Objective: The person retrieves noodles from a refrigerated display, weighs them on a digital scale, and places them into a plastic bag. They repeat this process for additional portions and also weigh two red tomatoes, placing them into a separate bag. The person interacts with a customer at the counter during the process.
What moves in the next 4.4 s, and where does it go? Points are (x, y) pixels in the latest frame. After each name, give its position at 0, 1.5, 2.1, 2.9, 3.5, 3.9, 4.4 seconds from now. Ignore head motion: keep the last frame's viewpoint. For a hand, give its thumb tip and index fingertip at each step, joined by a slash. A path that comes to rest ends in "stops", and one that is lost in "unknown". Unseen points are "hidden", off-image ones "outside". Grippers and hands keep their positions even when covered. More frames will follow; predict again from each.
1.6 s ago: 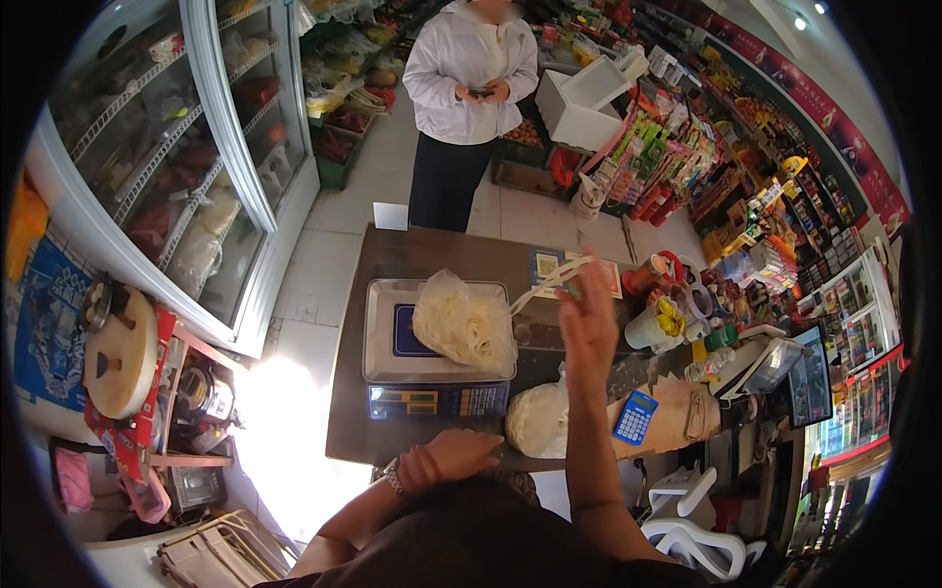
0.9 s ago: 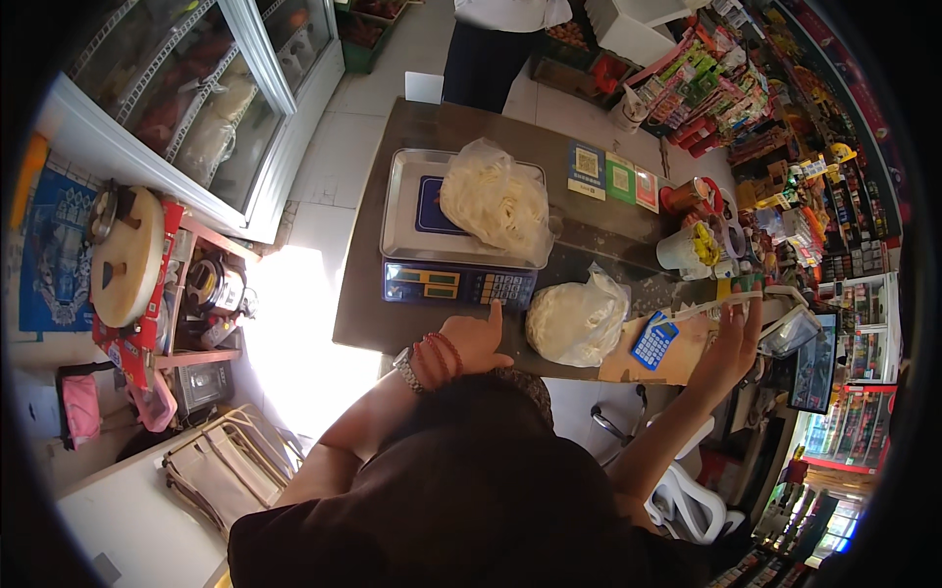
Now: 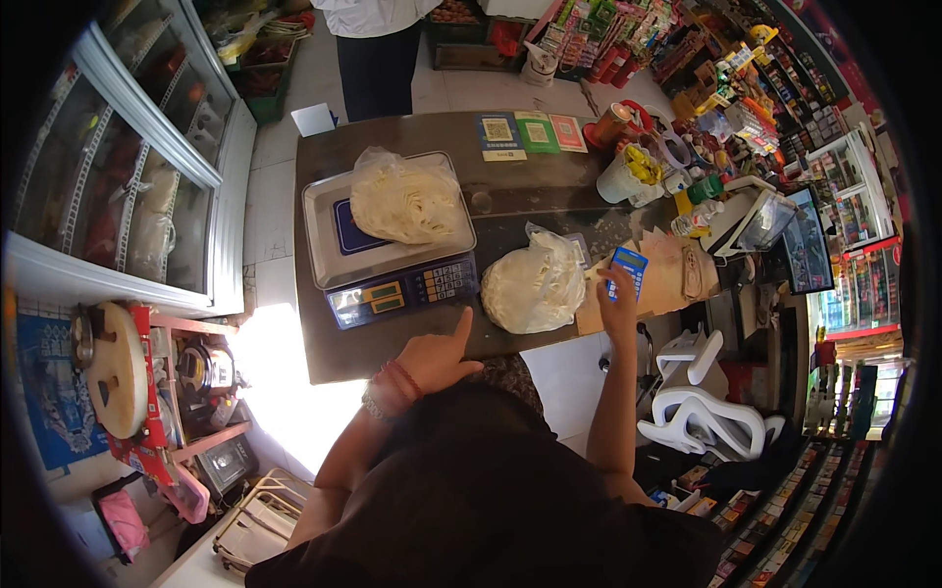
large plastic bag of noodles: (534, 285) (565, 270) (557, 264) (555, 268) (535, 272) stops
left hand: (477, 367)/(463, 311) (555, 293)/(551, 271) (561, 285)/(554, 262) (568, 292)/(564, 272) (590, 305)/(579, 272) (594, 310)/(585, 271) (590, 315)/(585, 287)
right hand: (599, 284)/(600, 270) (619, 267)/(616, 249) (567, 289)/(547, 283) (608, 263)/(626, 234) (585, 301)/(576, 267) (584, 297)/(573, 267) (582, 304)/(569, 274)

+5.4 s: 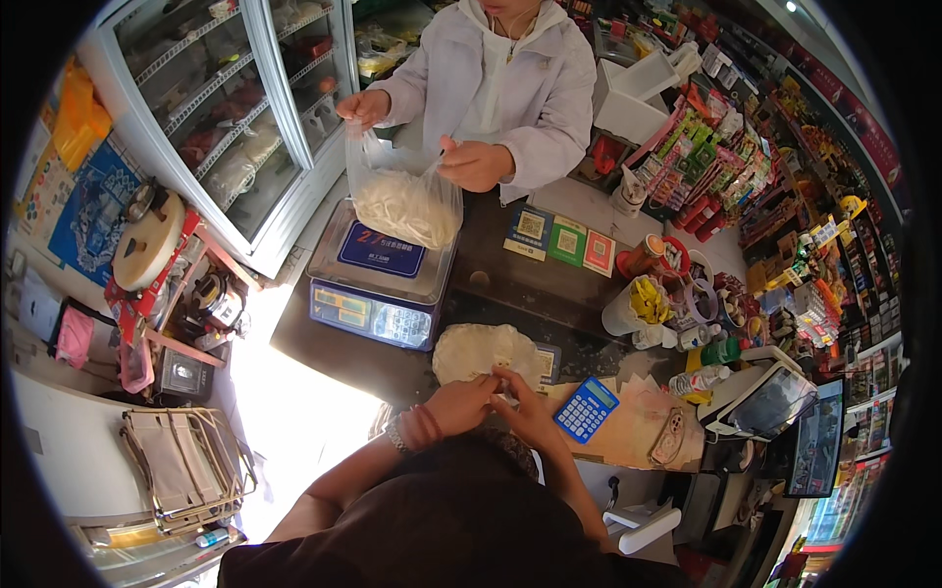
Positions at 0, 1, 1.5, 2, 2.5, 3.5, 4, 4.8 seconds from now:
left hand: (490, 405)/(498, 385) (485, 408)/(493, 384) outside outside outside outside outside (457, 353)/(457, 340)
right hand: (491, 401)/(494, 371) (489, 402)/(490, 374) (493, 399)/(493, 371) (496, 398)/(494, 373) (497, 397)/(494, 374) (496, 396)/(492, 376) (512, 387)/(509, 369) (481, 370)/(478, 362)

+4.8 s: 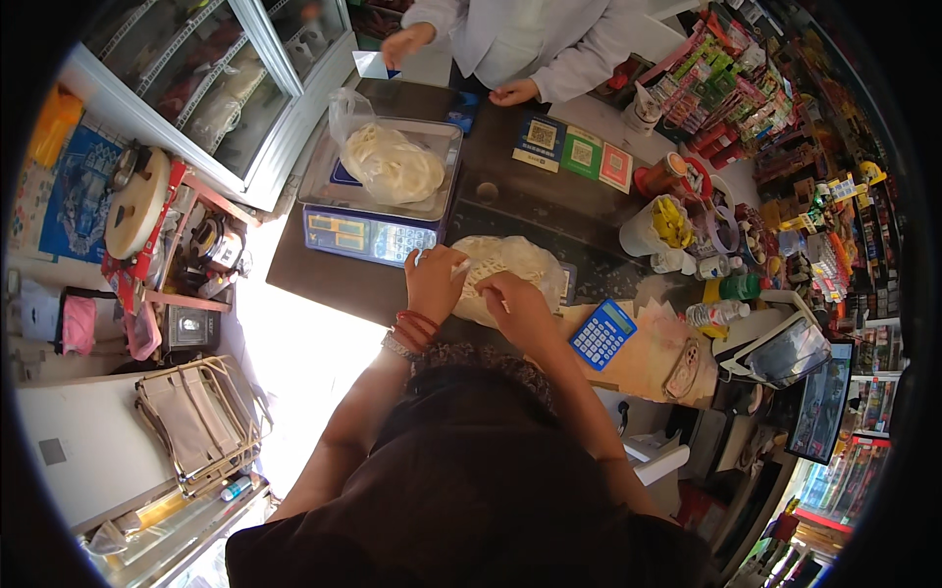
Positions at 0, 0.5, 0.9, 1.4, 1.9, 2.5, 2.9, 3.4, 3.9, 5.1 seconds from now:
large plastic bag of noodles: (506, 273) (514, 281) (519, 281) (510, 284) (512, 293) (503, 287) (476, 263) stops
handful of flat noodles: hidden hidden (520, 265) (535, 257) (532, 263) (601, 226) (557, 83) (305, 55) (397, 169) hidden
left hand: (468, 274)/(467, 259) (477, 261)/(486, 243) (482, 257)/(493, 240) (477, 261)/(491, 239) (481, 272)/(493, 237) (452, 266)/(462, 231) (372, 140)/(367, 119) (318, 121)/(337, 108) (306, 123)/(323, 106) (316, 143)/(329, 112)
right hand: (494, 294)/(490, 285) (525, 269)/(532, 255) (535, 270)/(540, 259) (555, 274)/(562, 261) (565, 268)/(567, 256) (655, 220)/(657, 203) (659, 36)/(662, 11) (332, 21)/(342, 12) (441, 179)/(439, 172) (409, 155)/(406, 145)

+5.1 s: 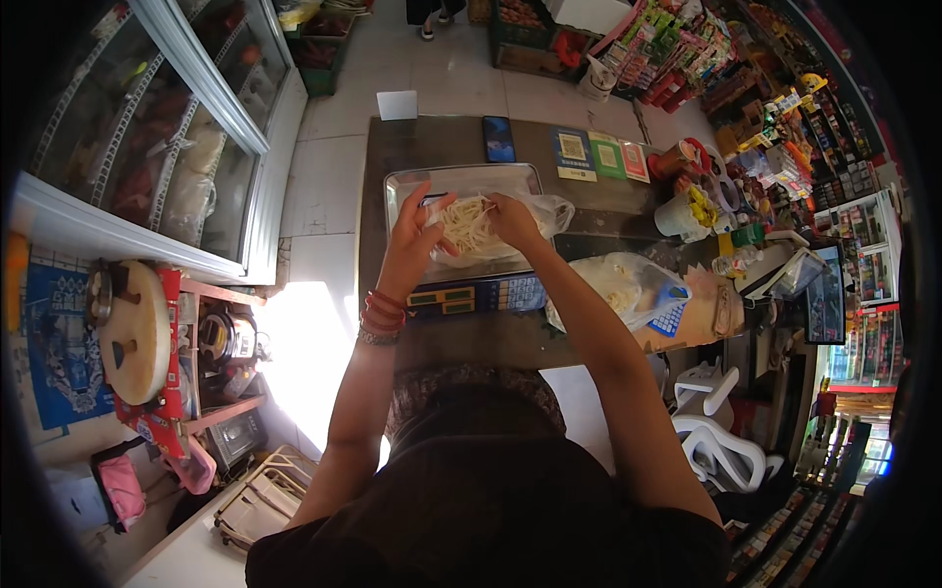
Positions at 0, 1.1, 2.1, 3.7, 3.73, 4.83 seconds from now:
small plastic bag of noodles: (475, 225) (493, 230) (502, 246) (491, 324) (488, 331) (643, 210)
large plastic bag of noodles: (621, 291) (621, 291) (621, 291) (621, 291) (621, 291) (641, 293)
left hand: (438, 225)/(429, 183) (431, 221)/(417, 189) (479, 270)/(464, 233) (436, 332)/(422, 343) (442, 332)/(426, 344) (629, 317)/(616, 289)
right hand: (495, 206)/(483, 195) (564, 247)/(563, 228) (465, 290)/(477, 256) (602, 283)/(573, 265) (597, 284)/(569, 266) (695, 199)/(688, 187)

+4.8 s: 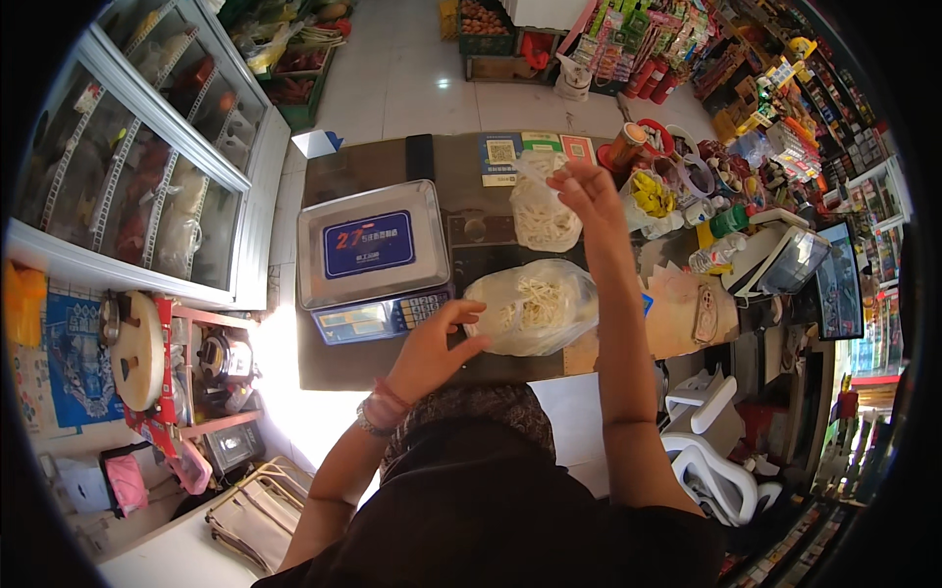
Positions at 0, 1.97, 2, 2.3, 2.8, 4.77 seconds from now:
small plastic bag of noodles: (546, 210) (570, 222) stops
large plastic bag of noodles: (533, 307) (188, 408) (189, 408) (186, 379) (178, 276) (213, 150)
glass refrigerator door: (199, 88) (199, 88) (199, 88) (199, 88) (199, 88) (170, 40)
left hand: (483, 338)/(475, 306) (177, 407)/(188, 404) (177, 406)/(186, 403) (171, 374)/(182, 371) (153, 306)/(151, 307) (197, 150)/(201, 153)
right hand: (569, 185)/(567, 172) (168, 396)/(166, 404) (169, 395)/(167, 404) (164, 380)/(163, 384) (139, 299)/(141, 296) (173, 94)/(175, 97)

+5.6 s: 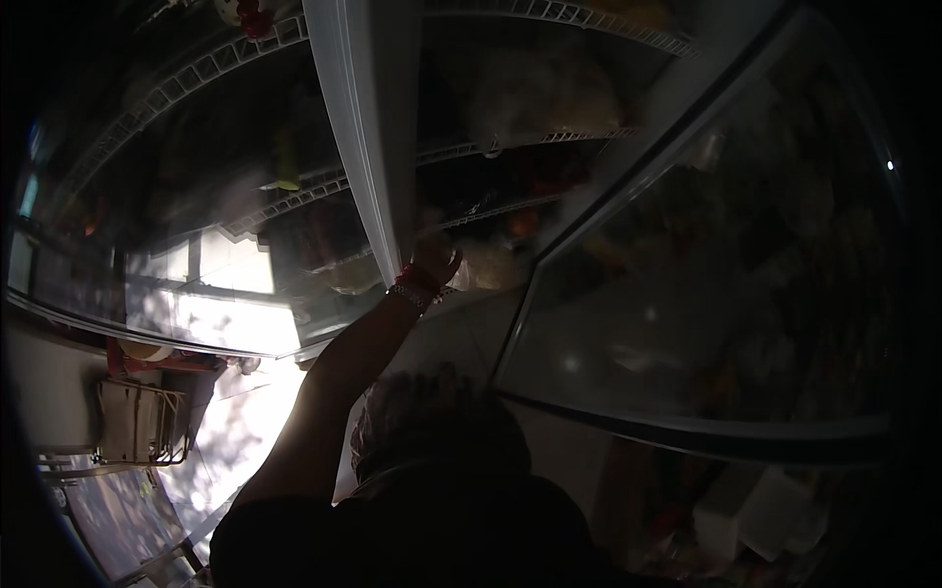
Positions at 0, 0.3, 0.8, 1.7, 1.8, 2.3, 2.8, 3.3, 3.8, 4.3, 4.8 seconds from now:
large plastic bag of noodles: (483, 268) (428, 245) hidden hidden hidden hidden hidden hidden hidden hidden hidden
glass refrigerator door: (706, 279) (667, 257) (524, 220) hidden hidden hidden hidden hidden hidden hidden hidden
left hand: (460, 258)/(450, 251) (407, 302)/(408, 289) (268, 460)/(269, 452) (268, 554)/(264, 548) (283, 548)/(283, 546) (285, 518)/(290, 514) (255, 587)/(261, 587) unknown
right hand: (626, 416)/(646, 403) (553, 364)/(577, 348) (415, 267)/(439, 250) (191, 400)/(200, 399) (177, 412)/(187, 412) (160, 480)/(164, 478) outside/(229, 586) outside outside outside outside

